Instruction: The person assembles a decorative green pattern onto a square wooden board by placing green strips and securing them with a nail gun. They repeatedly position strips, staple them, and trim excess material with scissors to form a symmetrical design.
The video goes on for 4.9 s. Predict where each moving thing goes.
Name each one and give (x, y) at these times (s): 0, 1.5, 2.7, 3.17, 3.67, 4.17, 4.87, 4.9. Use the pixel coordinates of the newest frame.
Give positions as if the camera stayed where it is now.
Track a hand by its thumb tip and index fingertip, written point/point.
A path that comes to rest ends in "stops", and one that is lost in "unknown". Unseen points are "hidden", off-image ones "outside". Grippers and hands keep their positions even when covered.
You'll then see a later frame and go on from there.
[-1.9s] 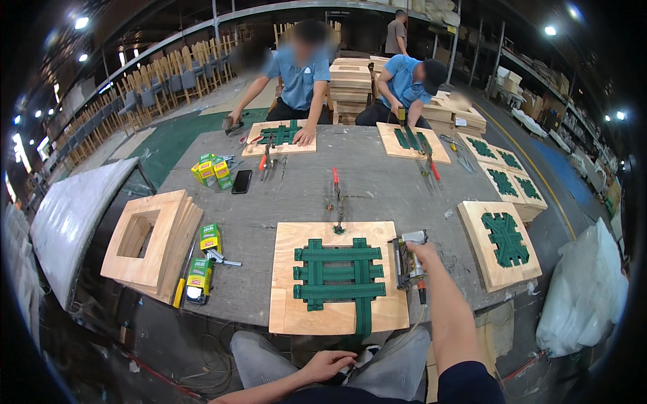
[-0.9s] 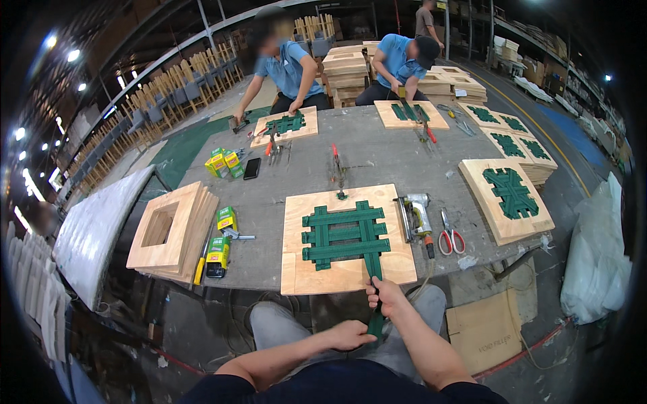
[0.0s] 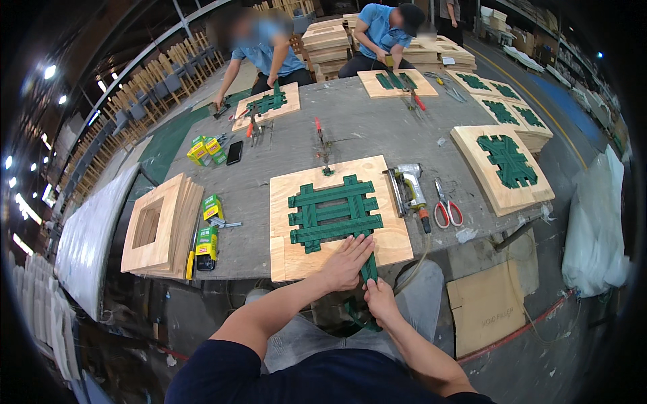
silver pneumatic staple gun: (408, 189) (408, 189) (414, 189) (436, 208) (384, 253) (383, 256) (377, 260) (376, 257)
long green webbing strip: (370, 273) (370, 265) (373, 255) (373, 256) (375, 254) (375, 255) (373, 254) (371, 250)
left hand: (359, 271)/(373, 241) (360, 297)/(360, 285) (383, 274)/(383, 265) (382, 273)/(378, 265) (383, 271)/(381, 264) stops
right hand: (370, 280)/(364, 290) (370, 281)/(375, 288) (414, 193)/(426, 190) (436, 188)/(441, 195) (377, 247)/(383, 250) (377, 252)/(382, 255) (367, 251)/(373, 252) (368, 249)/(374, 249)

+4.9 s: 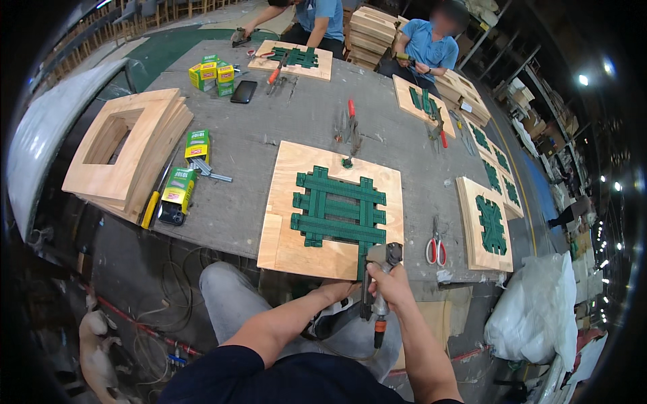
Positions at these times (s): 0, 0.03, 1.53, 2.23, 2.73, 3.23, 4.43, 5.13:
silver pneumatic staple gun: (379, 277) (379, 274) (384, 269) (390, 271) (421, 247) stops
red-handled scissors: (436, 244) (436, 244) (436, 244) (436, 244) (436, 244) (429, 238) (390, 262) (391, 250)
long green webbing strip: (362, 263) (361, 259) (340, 264) (338, 268) (360, 258) (346, 263) (342, 263) (334, 259)
left hand: (365, 280)/(359, 273) (364, 277)/(358, 271) (367, 220)/(367, 229) (365, 221)/(363, 228) (362, 254)/(354, 254) (354, 247)/(347, 249) (359, 218)/(362, 229) (345, 216)/(349, 225)
right hand: (368, 264)/(371, 265) (370, 262)/(373, 263) (373, 260)/(377, 262) (379, 256)/(380, 260) (410, 226)/(412, 238) (425, 252)/(436, 239) (388, 274)/(393, 254) (389, 260)/(394, 244)

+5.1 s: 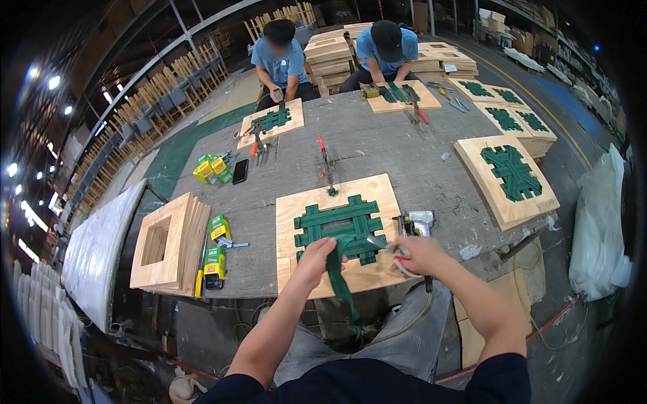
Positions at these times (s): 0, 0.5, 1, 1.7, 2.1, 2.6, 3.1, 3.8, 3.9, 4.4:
red-handled scissors: (394, 251) (455, 241) stops
long green webbing strip: (338, 278) (299, 267) (278, 251) (317, 266) (343, 267) (349, 258) (338, 242) (340, 239) (340, 238) (341, 244)
left hand: (333, 239)/(342, 245) (292, 259)/(295, 254) (251, 212)/(250, 202) (311, 249)/(311, 242) (332, 228)/(330, 225) (339, 235)/(336, 231) (336, 227)/(333, 226) (328, 201)/(329, 204) (331, 208)/(333, 204) (331, 205)/(331, 210)
right hand: (396, 262)/(397, 245) (422, 252)/(428, 235) (303, 294)/(297, 285) (325, 298)/(320, 296) (351, 301)/(348, 303) (356, 291)/(360, 277) (349, 228)/(335, 232) (340, 258)/(335, 260) (340, 263)/(336, 264) (344, 264)/(343, 260)

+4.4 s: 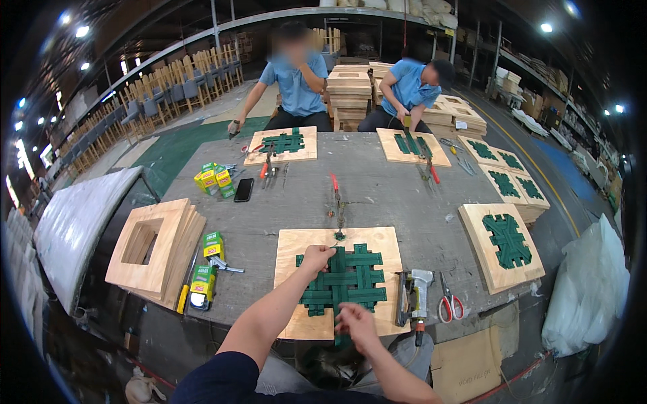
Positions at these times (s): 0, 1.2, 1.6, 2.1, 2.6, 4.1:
silver pneumatic staple gun: (417, 297) (417, 297) (417, 297) (417, 297) (417, 296) (342, 258)
long green webbing strip: (339, 288) (342, 301) (346, 299) (353, 303) (346, 306) (350, 309)
left hand: (336, 249)/(334, 252) (338, 263)/(338, 260) (339, 263)/(337, 254) (353, 264)/(350, 248) (345, 263)/(341, 247) (345, 262)/(342, 246)
right hand: (342, 310)/(340, 305) (346, 263)/(347, 260) (348, 247)/(348, 246) (357, 240)/(359, 238) (431, 291)/(436, 292) (345, 240)/(351, 243)

